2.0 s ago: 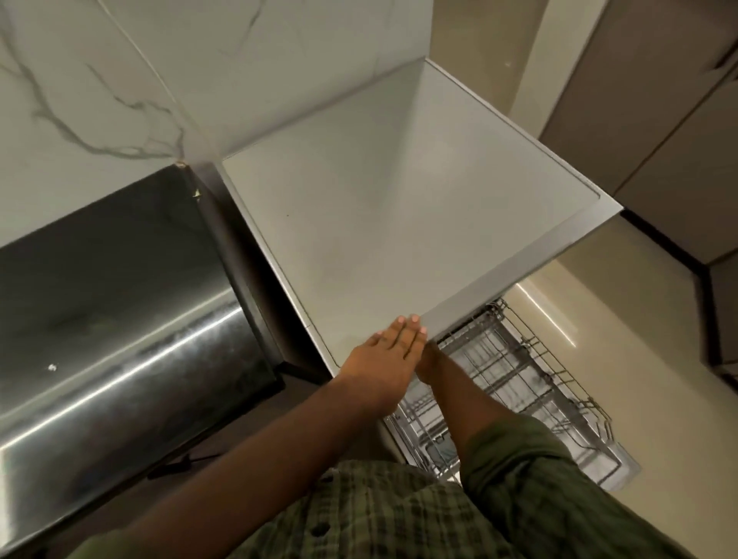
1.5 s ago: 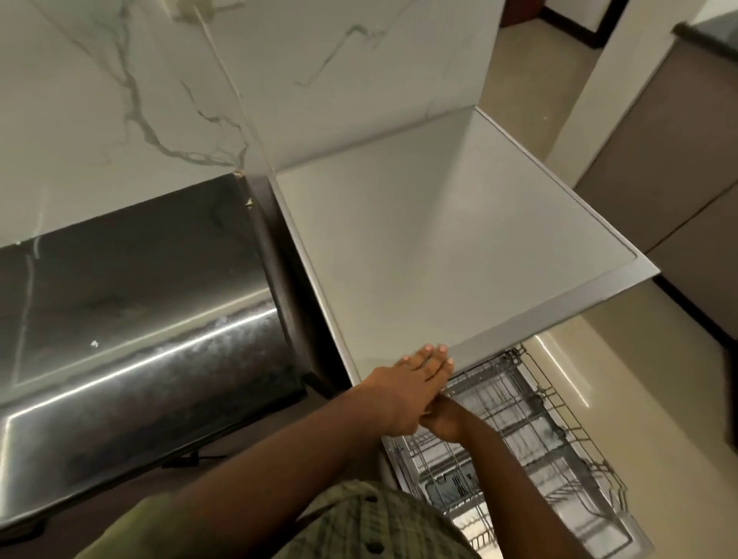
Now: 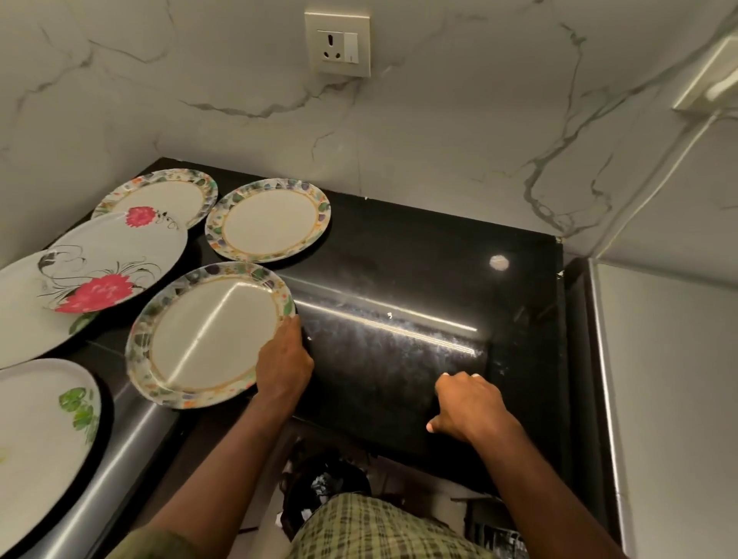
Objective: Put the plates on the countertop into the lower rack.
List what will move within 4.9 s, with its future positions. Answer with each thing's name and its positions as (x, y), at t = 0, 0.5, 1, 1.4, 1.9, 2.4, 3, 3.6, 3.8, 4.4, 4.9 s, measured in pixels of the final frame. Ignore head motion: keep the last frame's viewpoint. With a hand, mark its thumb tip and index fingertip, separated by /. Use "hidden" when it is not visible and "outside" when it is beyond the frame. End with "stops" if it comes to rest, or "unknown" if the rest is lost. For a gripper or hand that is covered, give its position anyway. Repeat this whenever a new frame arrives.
white plate with multicolored patterned rim: (211, 334) (357, 337) (451, 348) (490, 356) (725, 436) outside outside outside outside outside outside
left hand: (297, 345)/(298, 325) (400, 396)/(418, 357) (391, 391)/(350, 354) (419, 379)/(428, 378) (554, 412)/(571, 418) outside outside outside outside outside outside
right hand: (429, 427)/(447, 398) (444, 419)/(481, 359) (474, 443)/(469, 394) (511, 437)/(514, 398) outside outside outside outside outside outside outside

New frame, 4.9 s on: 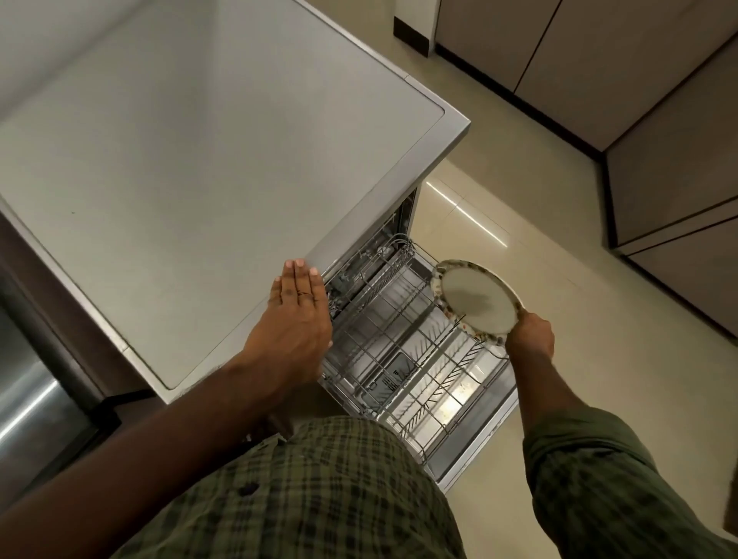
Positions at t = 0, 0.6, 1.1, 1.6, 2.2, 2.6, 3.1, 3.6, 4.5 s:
white plate with multicolored patterned rim: (476, 302) (465, 299) (453, 288) stops
left hand: (328, 325)/(305, 265) (320, 337)/(309, 267) (242, 341)/(259, 318) outside outside outside outside outside (56, 454)/(74, 432)
right hand: (526, 334)/(517, 322) (446, 357)/(431, 323) (281, 339)/(269, 335) outside outside outside outside outside (104, 267)/(96, 275)

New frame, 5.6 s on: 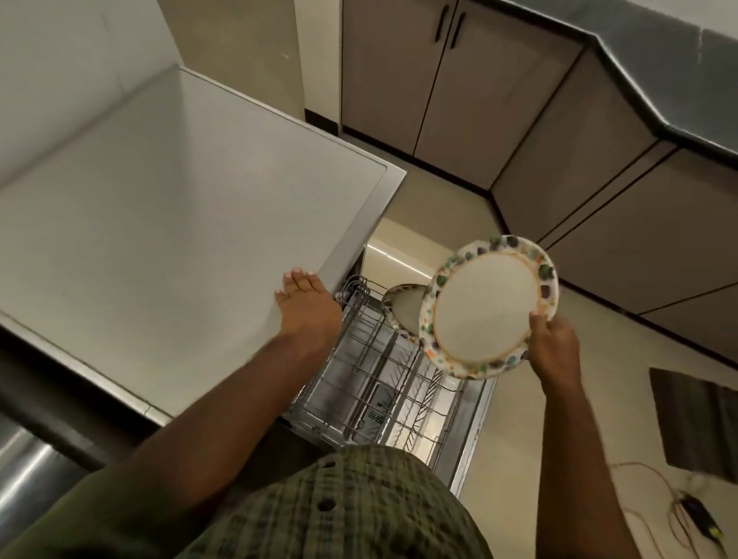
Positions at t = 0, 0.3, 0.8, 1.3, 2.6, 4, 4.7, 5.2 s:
white plate with multicolored patterned rim: (489, 307) (459, 340) (423, 314) (414, 314) stops
left hand: (324, 305)/(303, 272) (328, 304)/(301, 270) (311, 302)/(302, 266) (313, 298)/(302, 265) (80, 489)/(38, 452) unknown
right hand: (538, 311)/(528, 318) (486, 321)/(483, 322) (460, 310)/(449, 313) (454, 314)/(443, 312) (102, 458)/(75, 462) outside outside outside

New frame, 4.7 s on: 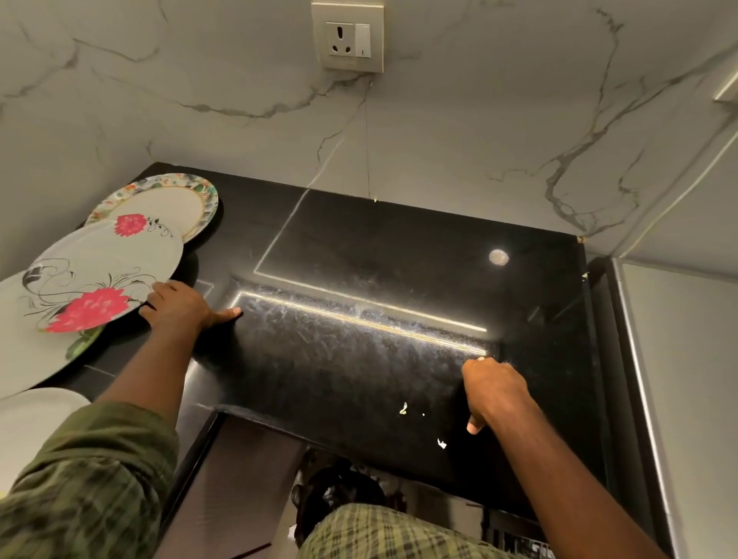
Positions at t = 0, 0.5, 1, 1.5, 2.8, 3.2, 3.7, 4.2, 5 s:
white plate with pink flowers: (104, 273) (201, 306) (360, 346) (401, 364) outside outside outside outside outside
left hand: (245, 309)/(164, 285) (280, 331)/(265, 323) (417, 398)/(411, 393) (329, 361)/(330, 371) outside outside outside outside outside/(580, 511)
right hand: (482, 409)/(475, 382) (481, 412)/(479, 385) (479, 430)/(489, 381) (508, 390)/(501, 397) unknown

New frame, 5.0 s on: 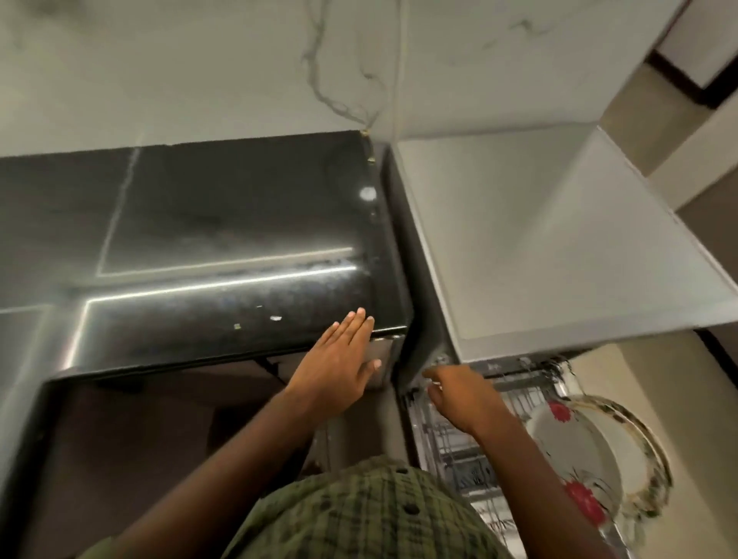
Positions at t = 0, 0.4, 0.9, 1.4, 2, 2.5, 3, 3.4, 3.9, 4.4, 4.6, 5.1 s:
white plate with green leaves and faded yellow center: outside outside outside outside (241, 312) (474, 280) (670, 403) (565, 498) (492, 489) (495, 472) (496, 460) (498, 469)
left hand: (376, 356)/(369, 312) (180, 391)/(159, 357) outside (21, 496)/(16, 461) (213, 405)/(232, 360) (377, 400)/(394, 380) (494, 377)/(511, 340) (488, 383)/(511, 336) (486, 379)/(513, 337) (479, 378)/(513, 337) (485, 378)/(513, 337) (481, 384)/(509, 336)
right hand: (427, 384)/(426, 379) (231, 356)/(222, 325) (219, 359)/(205, 312) (215, 369)/(204, 313) (234, 348)/(220, 341) (514, 331)/(509, 328) (726, 487)/outside (583, 540)/(583, 529) (532, 529)/(512, 519) (515, 502)/(504, 531) (516, 499)/(511, 525) (509, 459)/(501, 458)

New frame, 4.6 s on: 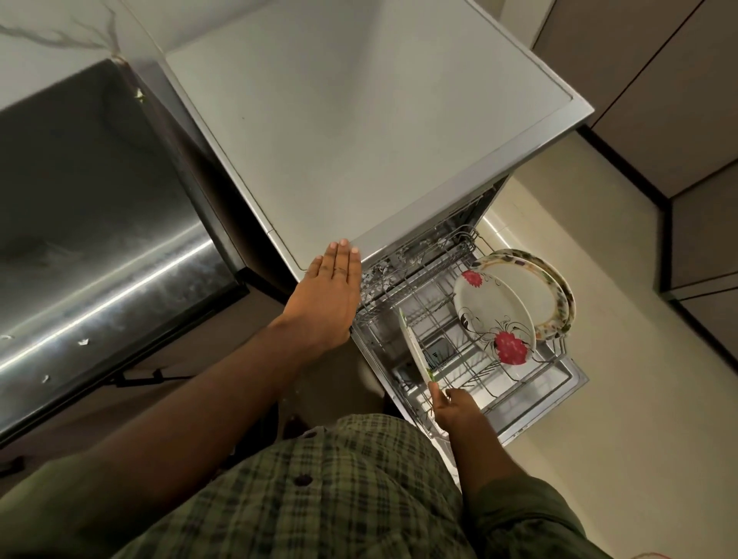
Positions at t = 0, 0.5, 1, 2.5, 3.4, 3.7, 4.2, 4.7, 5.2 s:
white plate with green leaves and bright yellow center: outside outside outside outside outside outside outside outside (117, 218)
left hand: (341, 299)/(353, 244) (343, 305)/(349, 246) (335, 295)/(334, 248) outside outside outside outside outside (183, 348)/(178, 296)
right hand: (437, 381)/(440, 404) (416, 353)/(411, 354) (377, 292)/(370, 303) (72, 408)/(1, 331) (8, 425)/(49, 345) (9, 424)/(46, 349) outside/(32, 335) outside/(15, 376) (296, 233)/(285, 228)

